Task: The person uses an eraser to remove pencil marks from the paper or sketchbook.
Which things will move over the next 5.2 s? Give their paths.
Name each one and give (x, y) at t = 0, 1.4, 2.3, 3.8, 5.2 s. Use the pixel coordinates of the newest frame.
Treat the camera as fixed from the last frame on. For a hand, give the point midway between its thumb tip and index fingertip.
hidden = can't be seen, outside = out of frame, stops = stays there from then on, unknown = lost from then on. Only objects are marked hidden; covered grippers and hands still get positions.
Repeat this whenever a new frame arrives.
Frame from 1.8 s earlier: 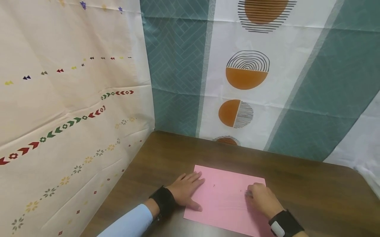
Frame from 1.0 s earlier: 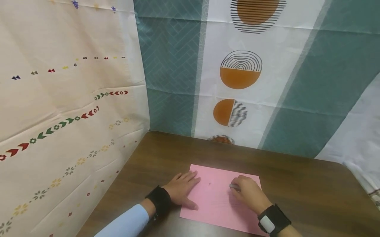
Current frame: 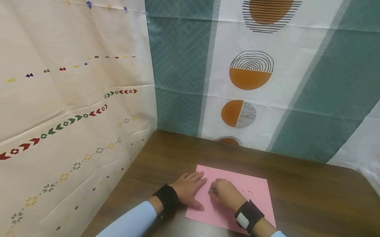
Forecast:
small gray-blue eraser: (212, 191) (257, 196) (231, 187) (237, 192) (231, 185)
right hand: (209, 193) (254, 199) (227, 190) (235, 196) (227, 187)

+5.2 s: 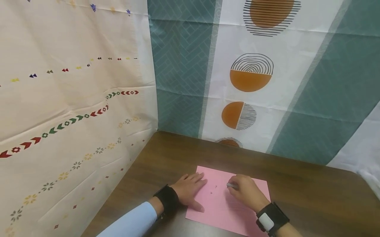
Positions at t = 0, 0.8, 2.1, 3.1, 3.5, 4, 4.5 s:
small gray-blue eraser: (232, 186) (211, 192) (234, 196) (257, 200) (245, 192) (229, 190) (221, 191)
right hand: (227, 188) (208, 195) (233, 199) (254, 203) (241, 196) (226, 192) (218, 193)

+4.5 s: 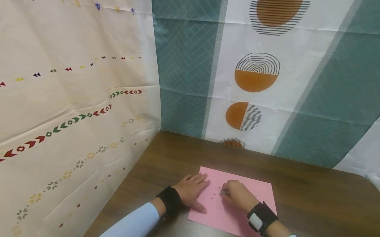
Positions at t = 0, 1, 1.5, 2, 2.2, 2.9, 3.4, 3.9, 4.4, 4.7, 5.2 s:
small gray-blue eraser: (224, 193) (240, 196) (261, 202) (251, 196) (237, 194) (216, 195) (216, 197) (239, 199) (263, 205) (262, 205) (242, 195)
right hand: (221, 195) (238, 200) (256, 206) (246, 198) (233, 197) (213, 199) (214, 198) (238, 202) (263, 209) (262, 209) (240, 198)

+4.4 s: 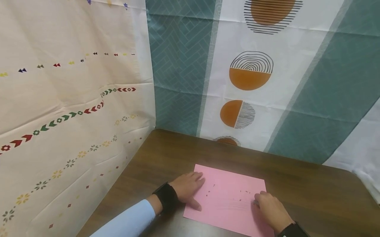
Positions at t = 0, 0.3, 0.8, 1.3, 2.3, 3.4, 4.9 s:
small gray-blue eraser: (256, 202) (256, 202) (236, 193) (220, 192) (207, 197) (253, 204) (222, 192)
right hand: (256, 206) (255, 206) (234, 196) (217, 195) (206, 199) (252, 207) (220, 195)

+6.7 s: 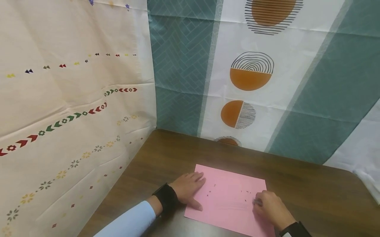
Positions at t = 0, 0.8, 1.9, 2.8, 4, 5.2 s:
small gray-blue eraser: (257, 202) (238, 188) (245, 195) (250, 196) (211, 198) (247, 204)
right hand: (255, 206) (234, 192) (244, 200) (245, 199) (208, 201) (246, 208)

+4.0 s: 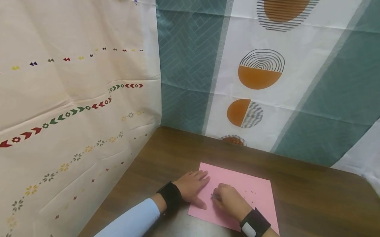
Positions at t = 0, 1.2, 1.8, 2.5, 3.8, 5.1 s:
small gray-blue eraser: (216, 197) (252, 205) (260, 208) (235, 197) (217, 198) (262, 206)
right hand: (213, 200) (251, 208) (261, 212) (232, 199) (215, 200) (260, 210)

